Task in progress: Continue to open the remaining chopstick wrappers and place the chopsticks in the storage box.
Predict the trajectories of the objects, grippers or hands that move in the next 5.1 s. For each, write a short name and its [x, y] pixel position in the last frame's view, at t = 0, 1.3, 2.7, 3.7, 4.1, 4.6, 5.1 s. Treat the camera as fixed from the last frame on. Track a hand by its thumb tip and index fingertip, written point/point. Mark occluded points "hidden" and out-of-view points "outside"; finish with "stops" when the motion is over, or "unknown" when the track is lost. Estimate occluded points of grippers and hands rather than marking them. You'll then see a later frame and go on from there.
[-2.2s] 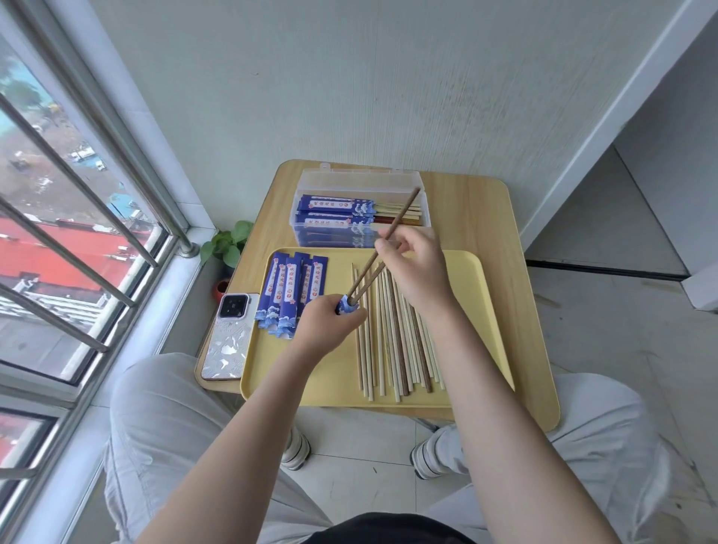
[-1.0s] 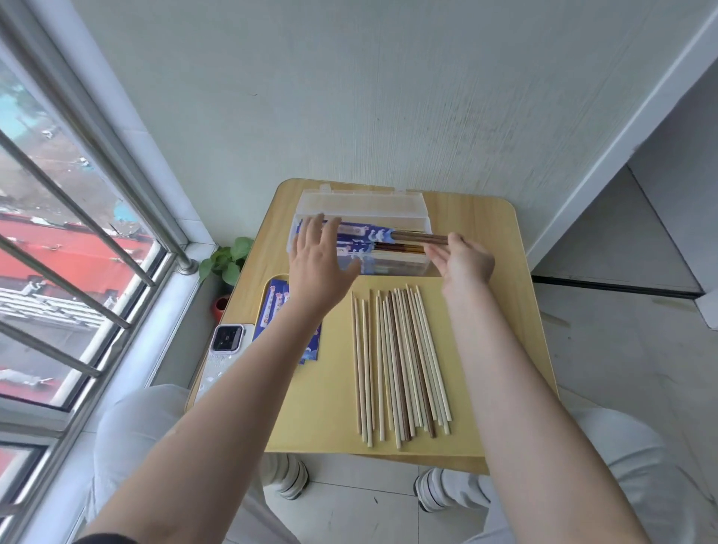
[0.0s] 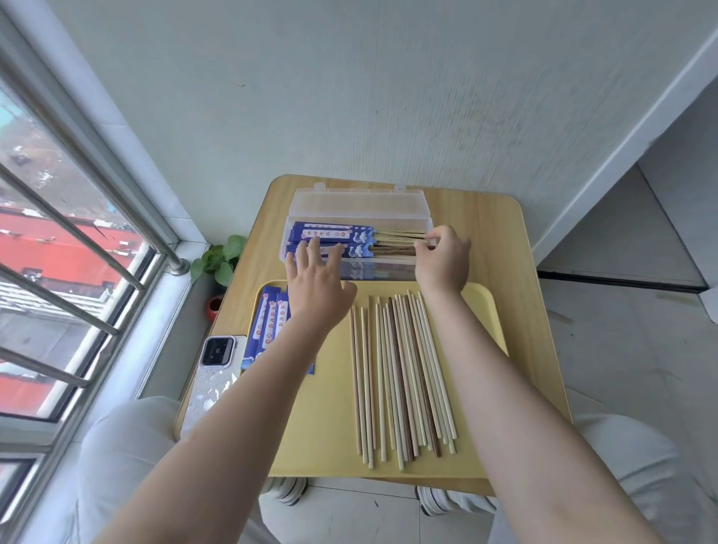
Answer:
blue paper chopstick sleeve: [340, 250] [332, 253] [327, 257] stops
blue paper chopstick sleeve: hidden hidden [336, 327] [349, 366] [316, 401] [318, 397] [324, 400]
light wooden chopstick: [355, 378] [355, 378] [355, 378] [355, 378] [355, 378] [358, 360] [379, 337]
left hand: [351, 279]/[337, 242] [350, 286]/[341, 244] [335, 341]/[337, 346] [363, 374]/[350, 378] [339, 370]/[336, 386] [340, 367]/[336, 375] [342, 371]/[337, 367]
right hand: [424, 240]/[427, 238] [426, 281]/[418, 279] [362, 332]/[357, 349] [378, 339]/[373, 342] [354, 379]/[366, 380] [366, 374]/[369, 382] [385, 334]/[369, 327]

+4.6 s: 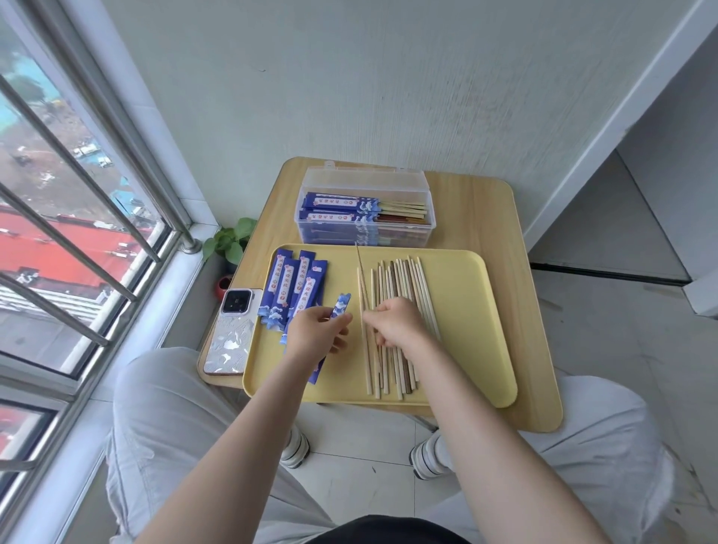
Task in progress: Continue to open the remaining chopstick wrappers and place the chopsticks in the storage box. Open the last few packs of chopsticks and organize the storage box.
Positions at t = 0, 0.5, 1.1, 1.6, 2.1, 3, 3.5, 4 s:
blue paper chopstick sleeve: [328, 338] [333, 339] [347, 311] [347, 299] [354, 311] [333, 337] [332, 326] [351, 330]
light wooden chopstick: [363, 308] [383, 279] [424, 249] [365, 274] [365, 291] [333, 278] [310, 271] [337, 268]
light wooden chopstick: hidden hidden hidden hidden [376, 353] [367, 327] [375, 301] [394, 275]
left hand: [347, 312]/[343, 321] [349, 317]/[345, 312] [363, 319]/[350, 329] [363, 304]/[350, 314] [365, 318]/[352, 319] [351, 303]/[344, 309] [344, 284]/[337, 292] [370, 282]/[368, 294]
right hand: [370, 319]/[373, 326] [388, 275]/[374, 269] [440, 230]/[421, 245] [368, 275]/[364, 294] [383, 316]/[380, 316] [363, 315]/[369, 325] [398, 312]/[394, 307] [398, 271]/[388, 273]

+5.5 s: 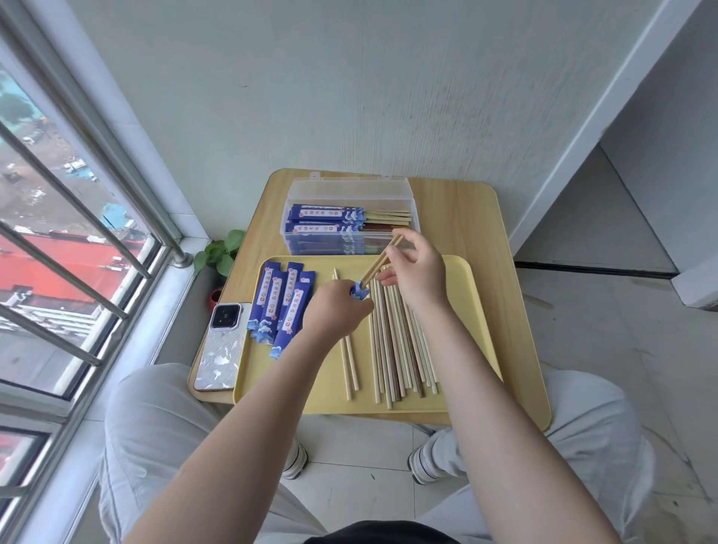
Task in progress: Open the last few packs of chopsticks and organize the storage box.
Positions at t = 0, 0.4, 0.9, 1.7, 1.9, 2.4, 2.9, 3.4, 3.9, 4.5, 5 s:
blue paper chopstick sleeve: [357, 293] [351, 234] [335, 218] [335, 223] [335, 224] [322, 228] stops
light wooden chopstick: [374, 267] [388, 222] [378, 217] hidden hidden hidden hidden hidden hidden hidden hidden
light wooden chopstick: [378, 269] [390, 224] [379, 220] hidden hidden hidden hidden hidden hidden hidden hidden
blue paper chopstick sleeve: hidden hidden hidden hidden hidden [295, 282] [301, 290] [314, 282] [344, 299] [320, 350] [330, 314]
left hand: [363, 303]/[353, 308] [364, 244]/[345, 210] [341, 241]/[326, 209] [341, 251]/[327, 214] [340, 245]/[327, 217] [301, 308]/[295, 289] [309, 296]/[303, 296] [316, 274]/[327, 278] [354, 303]/[349, 284] [325, 315]/[340, 334] [325, 315]/[333, 332]
right hand: [395, 248]/[393, 233] [424, 210]/[422, 210] [411, 213]/[406, 211] [384, 221]/[385, 228] [384, 221]/[387, 220] [341, 321]/[353, 317] [351, 310]/[364, 316] [338, 304]/[342, 306] [350, 296]/[350, 291] [360, 329]/[369, 329] [363, 331]/[366, 326]

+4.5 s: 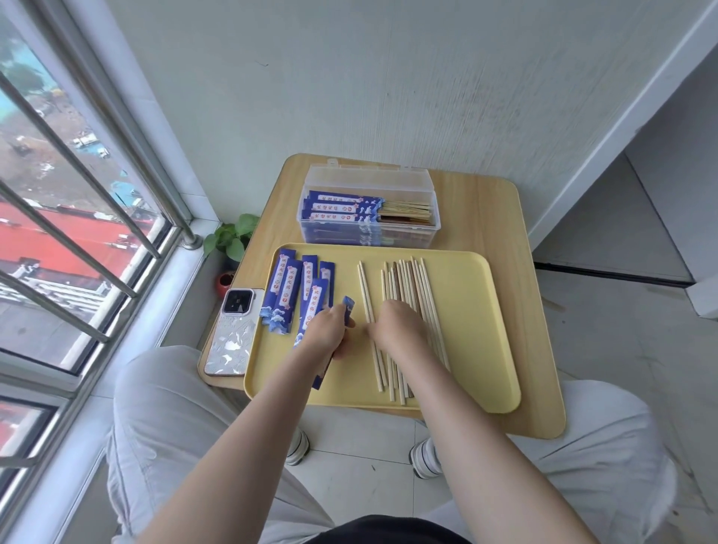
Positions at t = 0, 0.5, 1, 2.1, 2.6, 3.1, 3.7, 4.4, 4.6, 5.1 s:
blue paper chopstick sleeve: [333, 342] [344, 306] [345, 306] [352, 296] [361, 305] [342, 353] [339, 357] [329, 357] [334, 355] [339, 341]
pale bamboo chopstick: [374, 325] [374, 325] [375, 316] [427, 248] [419, 259] [380, 292] [378, 300] [349, 297] [355, 294] [368, 285]
pale bamboo chopstick: [369, 329] [369, 329] [369, 329] [369, 329] [369, 329] [369, 329] [369, 329] [369, 329] [366, 327] [366, 312]
left hand: [339, 306]/[354, 326] [339, 306]/[346, 324] [345, 302]/[344, 321] [363, 296]/[358, 285] [372, 308]/[368, 298] [376, 318]/[370, 321] [370, 312]/[370, 326] [345, 305]/[349, 315] [352, 306]/[353, 315] [361, 297]/[367, 307]
right hand: [374, 323]/[382, 323] [377, 324]/[379, 320] [368, 315]/[377, 322] [429, 247]/[416, 245] [420, 262]/[406, 264] [372, 301]/[419, 248] [388, 288]/[378, 289] [375, 326]/[380, 327] [372, 326]/[379, 328] [363, 318]/[370, 325]

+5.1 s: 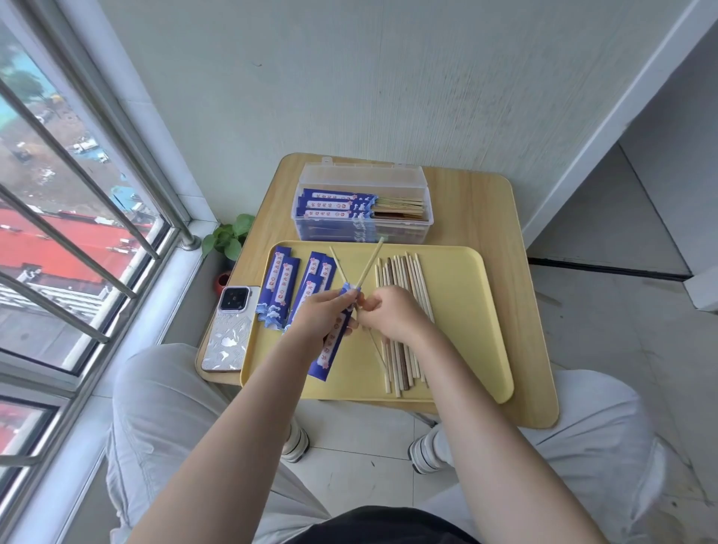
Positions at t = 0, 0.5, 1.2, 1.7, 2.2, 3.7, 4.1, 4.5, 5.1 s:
blue paper chopstick sleeve: [333, 335] [355, 309] [329, 340] [342, 327] [340, 342] [339, 203] stops
pale bamboo chopstick: [361, 279] [349, 245] [368, 287] [376, 297] [378, 290] [392, 202] hidden hidden hidden
pale bamboo chopstick: [359, 305] [365, 272] [424, 262] [429, 259] [394, 279] [393, 203] hidden hidden hidden
blue paper chopstick sleeve: [305, 299] [305, 299] [305, 299] [305, 299] [305, 299] hidden hidden hidden [296, 280]
left hand: [355, 292]/[361, 302] [356, 262]/[365, 265] [352, 300]/[359, 310] [366, 317]/[364, 324] [373, 311]/[370, 318] [356, 247]/[345, 203] [350, 246]/[338, 206] [323, 297]/[315, 289] [310, 296]/[309, 286]
right hand: [357, 312]/[364, 319] [373, 274]/[370, 271] [440, 249]/[422, 256] [446, 249]/[426, 255] [390, 272]/[424, 243] [428, 201]/[419, 198] [398, 221]/[392, 215] [375, 300]/[384, 291] [373, 307]/[375, 305]

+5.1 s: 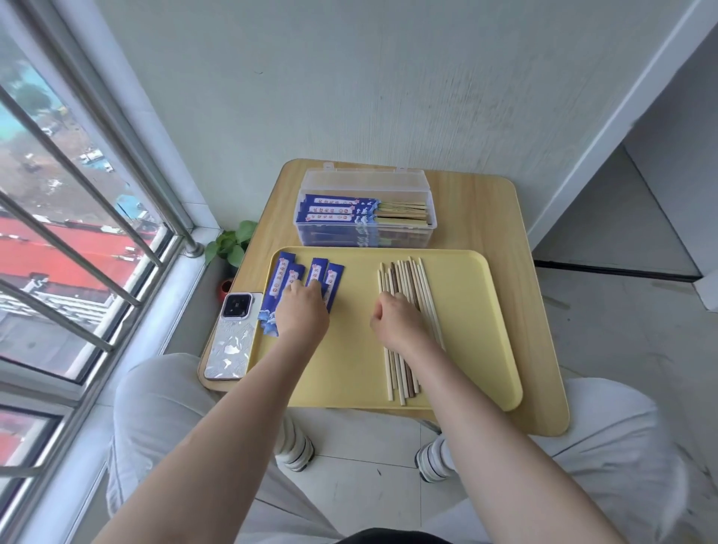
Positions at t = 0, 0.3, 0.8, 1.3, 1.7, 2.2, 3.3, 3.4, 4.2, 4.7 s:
blue paper chopstick sleeve: [298, 286] [317, 276] [358, 304] [361, 307] [373, 316] [340, 354] [353, 312] [364, 317] [356, 313] [342, 356]
pale bamboo chopstick: [385, 337] [385, 337] [385, 337] [385, 337] [385, 337] [385, 337] [361, 279] [375, 280] [441, 271] [361, 286]
left hand: [313, 302]/[312, 292] [332, 285]/[315, 266] [336, 288]/[334, 287] [340, 296]/[318, 283] [368, 312]/[363, 319] [354, 326]/[357, 333] [352, 275]/[361, 274] [362, 280]/[375, 277] [355, 321]/[351, 327] [358, 298]/[361, 313]
right hand: [377, 313]/[378, 311] [381, 313]/[379, 315] [382, 288]/[374, 309] [394, 289]/[389, 304] [388, 290]/[389, 316] [387, 330]/[390, 326] [406, 288]/[402, 284] [401, 283]/[397, 280] [458, 264]/[440, 269] [387, 297]/[390, 313]

